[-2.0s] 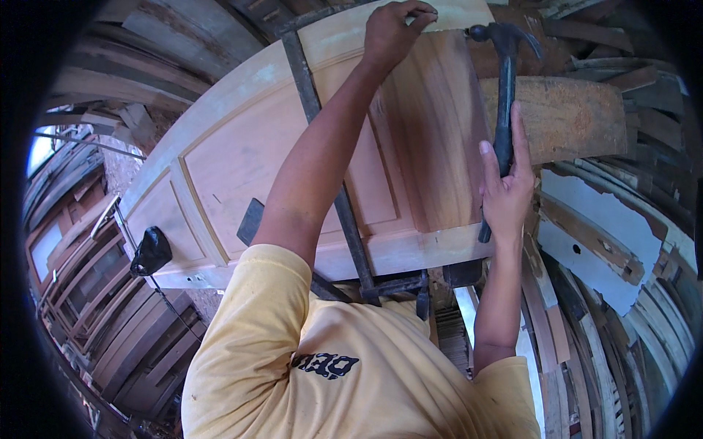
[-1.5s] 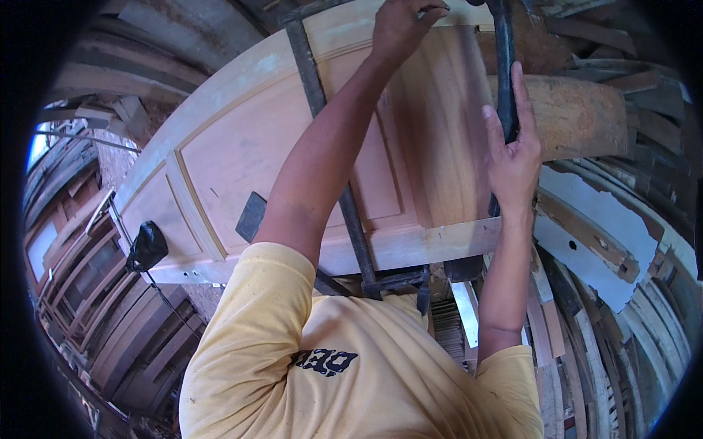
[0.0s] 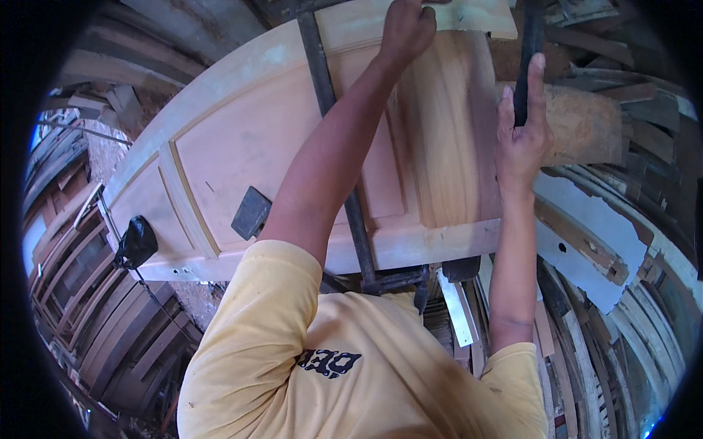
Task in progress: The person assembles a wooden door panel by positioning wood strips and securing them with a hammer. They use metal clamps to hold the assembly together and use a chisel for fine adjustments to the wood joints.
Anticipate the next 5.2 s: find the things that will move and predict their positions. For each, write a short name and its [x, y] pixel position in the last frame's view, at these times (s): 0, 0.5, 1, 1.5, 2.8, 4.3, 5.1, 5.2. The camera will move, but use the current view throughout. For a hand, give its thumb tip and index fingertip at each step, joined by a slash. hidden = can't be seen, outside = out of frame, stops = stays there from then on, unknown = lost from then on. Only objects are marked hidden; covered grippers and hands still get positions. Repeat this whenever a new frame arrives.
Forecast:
black claw hammer: [531, 49] [488, 58] [508, 78] [459, 139] [434, 163] stops
long metal bar clamp: [349, 192] [349, 192] [349, 192] [345, 210] [367, 177] [362, 215] [329, 233] [322, 239]
left hand: [419, 10]/outside [418, 11]/outside [433, 16]/outside [368, 46]/[374, 17] [257, 244]/[257, 231] [289, 251]/[295, 238] [363, 147]/[370, 155] [347, 142]/[356, 150]
right hand: [502, 90]/[525, 56] [487, 99]/[499, 62] [488, 111]/[512, 77] [459, 174]/[478, 152] [426, 258]/[438, 255] [399, 235]/[387, 237] [386, 272]/[380, 264] [376, 273]/[374, 264]

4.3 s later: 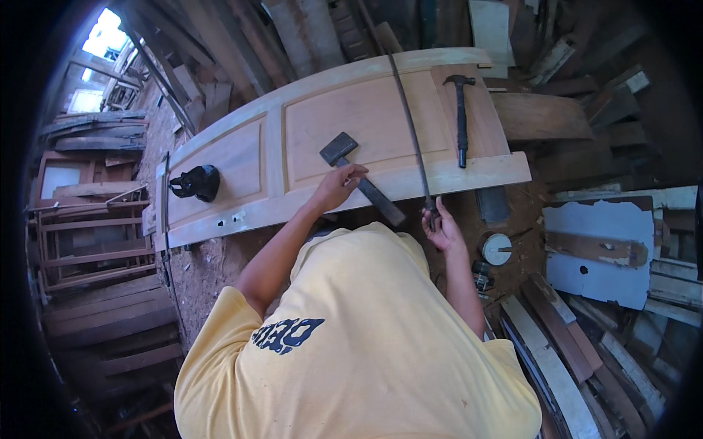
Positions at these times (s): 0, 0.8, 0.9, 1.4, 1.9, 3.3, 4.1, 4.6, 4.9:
long metal bar clamp: [417, 148] [404, 134] [401, 135] [294, 166] [257, 181] [258, 192] stops
left hand: [358, 181]/[365, 172] [414, 132]/[418, 139] [404, 128]/[409, 135] [306, 170]/[311, 175] [265, 186]/[269, 194] [269, 91]/[270, 90] stops
right hand: [440, 200]/[430, 206] [433, 214]/[427, 214] [425, 210]/[422, 210] [330, 248]/[333, 247] [271, 258]/[275, 259] [290, 277]/[303, 280] [294, 266]/[309, 272] [289, 269]/[303, 265] [290, 280]/[303, 275]

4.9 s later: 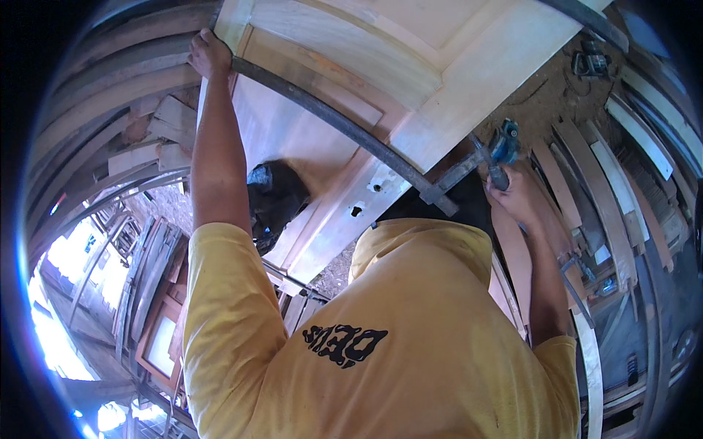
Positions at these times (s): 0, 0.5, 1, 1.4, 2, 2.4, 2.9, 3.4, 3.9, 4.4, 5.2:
long metal bar clamp: [341, 123] [343, 124] [327, 111] [320, 103] [331, 104] stops
dark broad-headed hatchet: [571, 8] [571, 8] [571, 8] [571, 8] outside outside outside [484, 27] [481, 71] [487, 77] [498, 32]
left hand: [206, 30]/[204, 33] [244, 27]/[218, 26] [445, 128]/[427, 95] [444, 126]/[425, 94] [448, 126]/[432, 99] [433, 125]/[420, 106] [439, 145]/[422, 120] [441, 138]/[418, 112] [443, 144]/[412, 128] [344, 190]/[324, 193] [272, 179]/[275, 178]
right hand: [487, 187]/[495, 168] [487, 193]/[484, 170] [479, 175]/[493, 157] [493, 194]/[489, 183] [588, 33]/[590, 4] [547, 82]/[546, 64] [575, 28]/[582, 3] [502, 71]/[487, 46] [539, 119]/[524, 88] [531, 122]/[519, 78] [522, 82]/[519, 37]

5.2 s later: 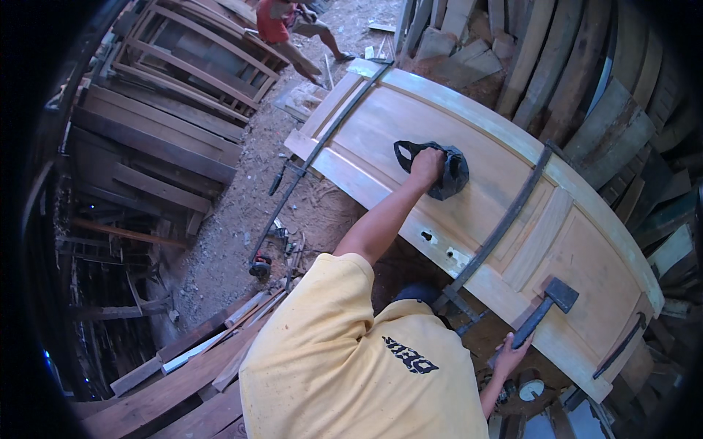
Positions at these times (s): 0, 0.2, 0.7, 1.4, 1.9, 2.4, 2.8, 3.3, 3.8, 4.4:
dark broad-headed hatchet: [536, 316] [534, 322] [531, 320] [526, 320] [529, 317] [529, 314] [538, 303] [578, 225] [567, 218] [574, 226]
small nail: hidden hidden hidden [486, 180] [531, 183] [565, 184] [566, 185] [567, 188] hidden hidden
left hand: [436, 159]/[435, 161] [434, 155]/[435, 158] [438, 148]/[438, 146] [491, 183]/[490, 179] [530, 178]/[528, 175] [563, 184]/[566, 178] [567, 182]/[566, 179] [566, 187]/[570, 178] [560, 181]/[566, 169] [503, 172]/[511, 163]
right hand: [511, 332]/[533, 327] [510, 333]/[531, 329] [506, 332]/[526, 327] [503, 329]/[514, 328] [519, 319]/[520, 312] [513, 318]/[519, 313] [518, 307]/[524, 310] [566, 242]/[586, 219] [561, 237]/[575, 209] [563, 234]/[580, 212]

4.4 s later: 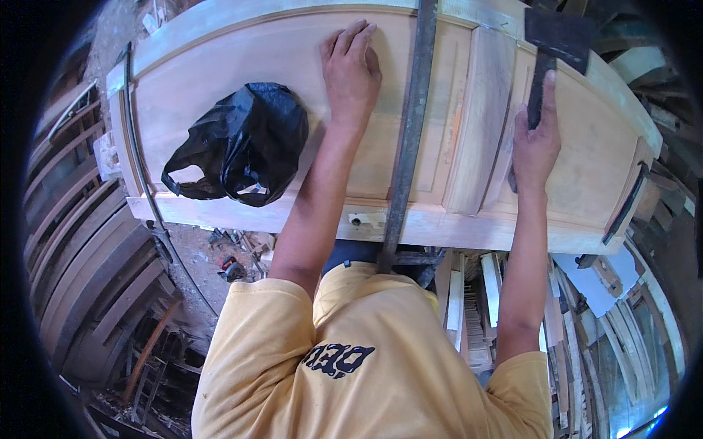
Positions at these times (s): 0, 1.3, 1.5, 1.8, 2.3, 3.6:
dark broad-headed hatchet: [538, 93] [527, 80] [545, 100] [536, 232] [504, 289] [487, 263]
small nail: [367, 26] [384, 166] [386, 188] [438, 221] [458, 207] [461, 213]
left hand: [367, 47]/[373, 27] [370, 127]/[376, 113] [387, 181]/[391, 171] [431, 214]/[436, 204] [454, 200]/[453, 193] [450, 202]/[457, 187]
right hand: [522, 108]/[544, 71] [525, 98]/[536, 54] [535, 115]/[554, 74] [518, 239]/[555, 213] [491, 294]/[523, 279] [477, 270]/[493, 263]

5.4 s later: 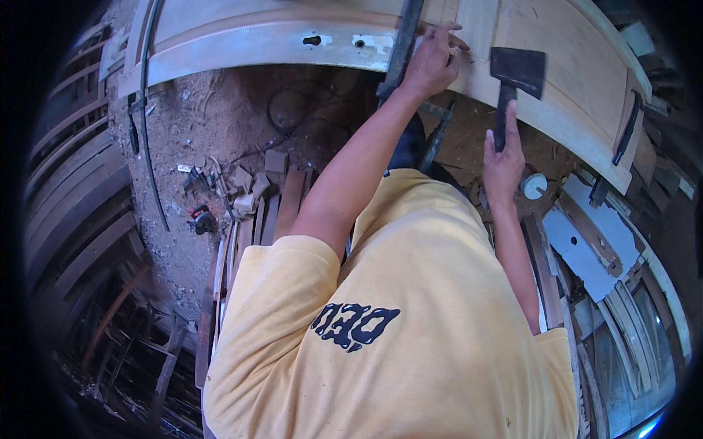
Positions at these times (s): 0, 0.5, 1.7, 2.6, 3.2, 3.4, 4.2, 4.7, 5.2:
dark broad-headed hatchet: [504, 115] [515, 127] [482, 210] [447, 223] hidden hidden hidden [399, 229] [395, 230]
left hand: [450, 55]/[456, 30] [452, 63]/[459, 38] [493, 8]/[489, 3] outside outside outside outside outside outside
right hand: [490, 132]/[512, 100] [500, 145]/[527, 114] [461, 222]/[490, 210] [429, 214]/[446, 211] [393, 217]/[408, 223] [391, 216]/[405, 222] [388, 219]/[402, 223] [380, 225]/[392, 227] [389, 226]/[399, 223]

